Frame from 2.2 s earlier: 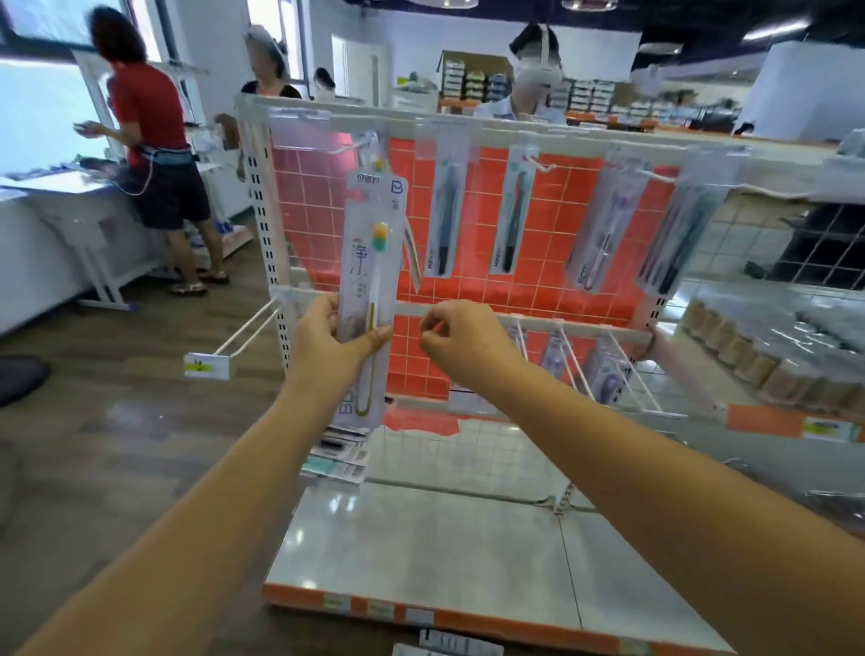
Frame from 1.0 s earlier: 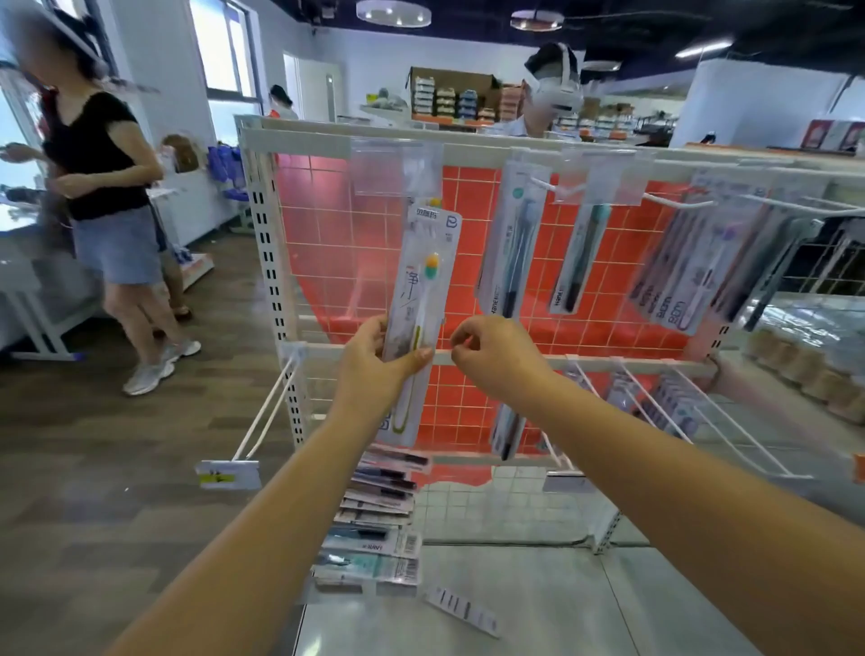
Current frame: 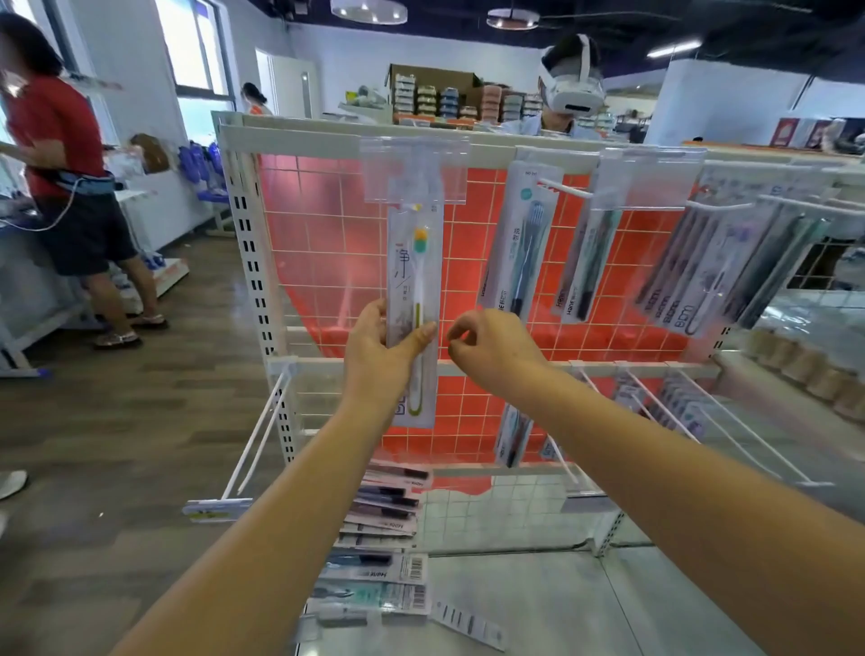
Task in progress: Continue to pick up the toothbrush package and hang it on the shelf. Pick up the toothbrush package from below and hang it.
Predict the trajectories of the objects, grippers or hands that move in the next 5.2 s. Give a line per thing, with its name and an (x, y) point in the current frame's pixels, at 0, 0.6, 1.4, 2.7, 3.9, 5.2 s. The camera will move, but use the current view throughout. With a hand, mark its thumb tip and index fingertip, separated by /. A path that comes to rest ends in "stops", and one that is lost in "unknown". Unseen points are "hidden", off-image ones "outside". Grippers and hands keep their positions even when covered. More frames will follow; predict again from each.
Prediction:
yellow-and-green-bristled toothbrush package: (415, 300) (408, 253) (412, 248) (412, 248) hidden hidden
left hand: (436, 321)/(415, 298) (425, 268)/(402, 253) (393, 328)/(391, 321) (384, 488)/(379, 462) (306, 566)/(308, 556) (291, 570)/(278, 552)
right hand: (454, 335)/(443, 340) (465, 330)/(454, 331) (475, 327)/(461, 332) (475, 488)/(455, 486) (368, 597)/(358, 564) (390, 576)/(385, 578)

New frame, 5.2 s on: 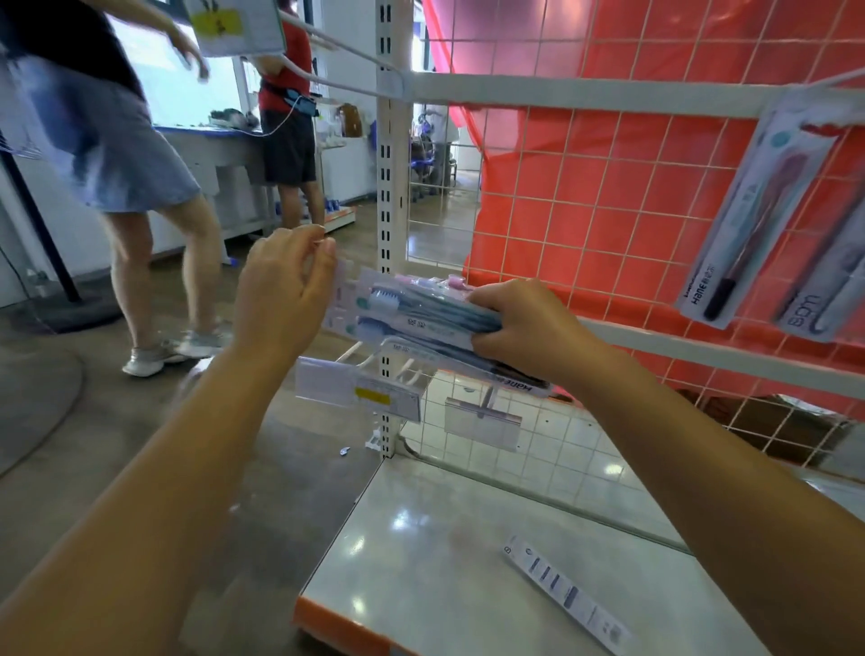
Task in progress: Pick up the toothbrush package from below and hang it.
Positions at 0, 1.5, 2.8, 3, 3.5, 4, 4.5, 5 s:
blue toothbrush package: (439, 314) (498, 284) (552, 308) (617, 319) (789, 354) (795, 323) hidden hidden
blue toothbrush package: (432, 349) (416, 226) (490, 275) (549, 284) (706, 304) (701, 281) hidden hidden
left hand: (328, 236)/(321, 233) (468, 296)/(477, 277) (521, 345)/(482, 309) (581, 350)/(540, 312) (740, 380)/(689, 341) (763, 361)/(710, 326) unknown
right hand: (474, 336)/(465, 333) (479, 301)/(476, 279) (528, 337)/(534, 302) (591, 349)/(597, 312) (750, 381)/(768, 339) (761, 357)/(767, 318) unknown

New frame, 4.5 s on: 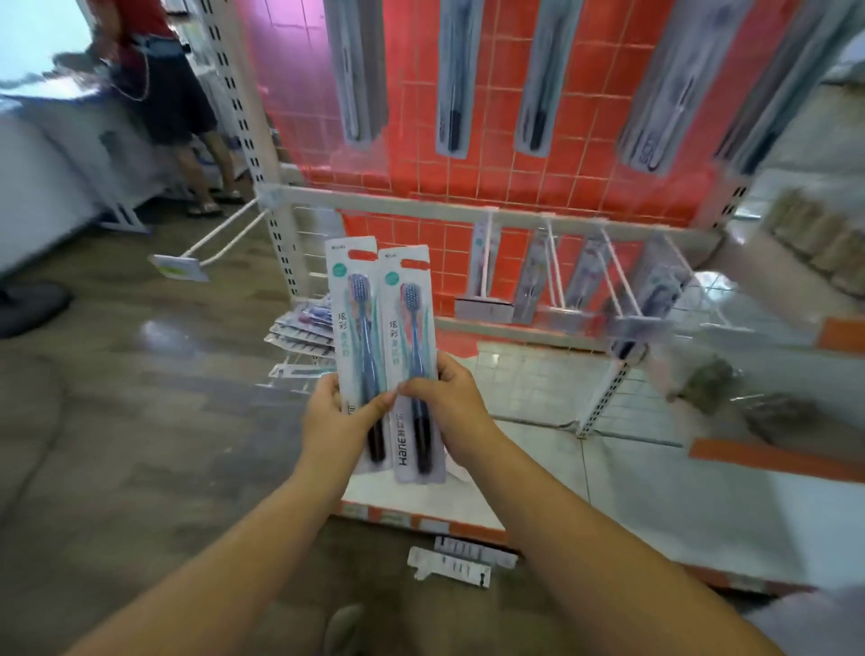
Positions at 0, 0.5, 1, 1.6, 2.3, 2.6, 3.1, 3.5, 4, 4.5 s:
blue toothbrush package: (412, 364) (508, 347) (516, 329) (431, 282) (409, 143) (421, 52) (460, 66) (469, 61) hidden hidden
blue toothbrush package: (359, 352) (431, 315) (419, 291) (348, 261) (342, 192) (348, 177) (376, 170) (379, 140) (430, 90) (440, 89)
left hand: (394, 389)/(369, 376) (464, 376)/(445, 346) (431, 367)/(412, 322) (351, 324)/(334, 281) (348, 233)/(329, 204) (354, 214)/(341, 186) (383, 200)/(370, 176) (386, 173)/(372, 148) (434, 139)/(414, 103) (447, 128)/(430, 94)
right hand: (397, 389)/(396, 361) (484, 377)/(485, 330) (487, 355)/(493, 309) (406, 304)/(409, 268) (389, 163)/(385, 127) (397, 70)/(395, 40) (446, 65)/(443, 89) (438, 107)/(458, 132) (452, 237)/(450, 227) (431, 236)/(448, 240)

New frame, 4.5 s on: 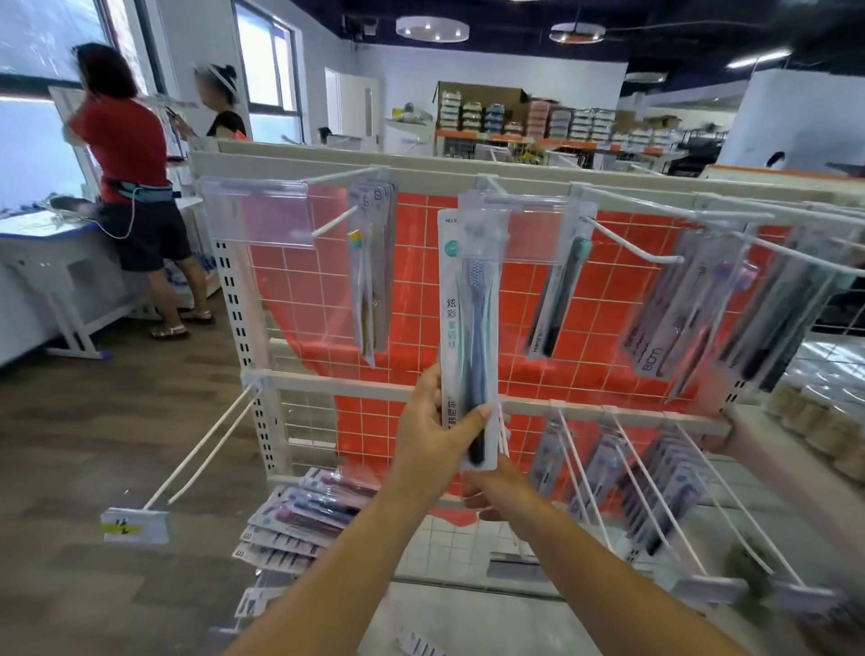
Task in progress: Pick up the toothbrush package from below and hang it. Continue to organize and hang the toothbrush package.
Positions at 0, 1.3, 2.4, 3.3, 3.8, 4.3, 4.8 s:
blue toothbrush package: (469, 338) (485, 298) stops
left hand: (490, 404)/(466, 359) (431, 422)/(417, 375) (234, 619)/(244, 578) (269, 565)/(275, 551) (280, 552)/(287, 547) (285, 562)/(291, 558) (287, 568)/(292, 560)
right hand: (453, 466)/(467, 459) (448, 459)/(453, 437) (317, 602)/(327, 574) (324, 550)/(323, 538) (307, 546)/(336, 509) (301, 556)/(326, 527) (311, 559)/(319, 516)

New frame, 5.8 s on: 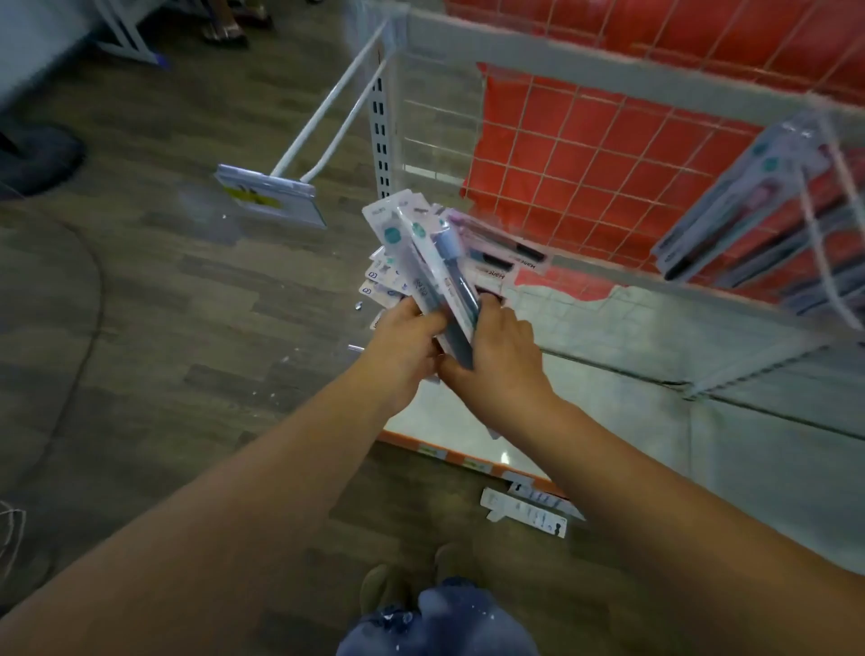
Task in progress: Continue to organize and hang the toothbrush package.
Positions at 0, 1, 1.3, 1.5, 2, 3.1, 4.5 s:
pink toothbrush package: (426, 284) (528, 298) (581, 243) (622, 179) outside outside outside
light blue toothbrush package: (459, 284) (661, 304) (779, 255) outside outside hidden hidden
left hand: (452, 311)/(460, 293) (528, 282)/(550, 278) (586, 224)/(605, 220) (623, 169)/(641, 157) outside outside outside
right hand: (431, 348)/(471, 289) (539, 369)/(682, 276) (608, 349)/(855, 219) (694, 313)/outside outside unknown

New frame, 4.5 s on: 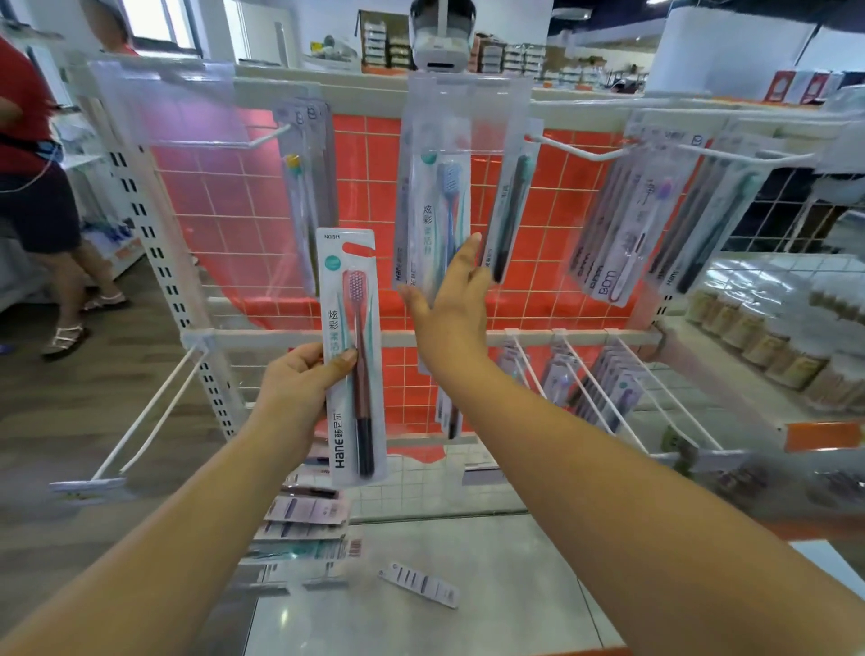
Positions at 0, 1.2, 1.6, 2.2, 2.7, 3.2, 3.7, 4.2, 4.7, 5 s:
pink toothbrush package: (353, 357) (376, 373) (428, 379) (524, 386) (562, 390) (562, 423) (522, 491) (481, 534) (454, 532) (445, 522)
light blue toothbrush package: (442, 243) (432, 223) (432, 223) (432, 223) (432, 223) (432, 223) (432, 223) (432, 223) (432, 223) hidden
left hand: (355, 354)/(362, 342) (380, 367)/(389, 360) (432, 373)/(439, 364) (529, 379)/(534, 369) (565, 382)/(573, 373) (559, 417)/(563, 404) (524, 490)/(526, 475) (482, 548)/(483, 536) (463, 551)/(457, 532) (456, 541)/(453, 524)
right hand: (401, 280)/(478, 231) (427, 373)/(416, 373) (476, 384)/(462, 374) (561, 391)/(543, 382) (593, 401)/(572, 387) (560, 479)/(569, 418) (497, 543)/(526, 450) (477, 605)/(491, 503) (453, 592)/(461, 533) (446, 577)/(453, 522)

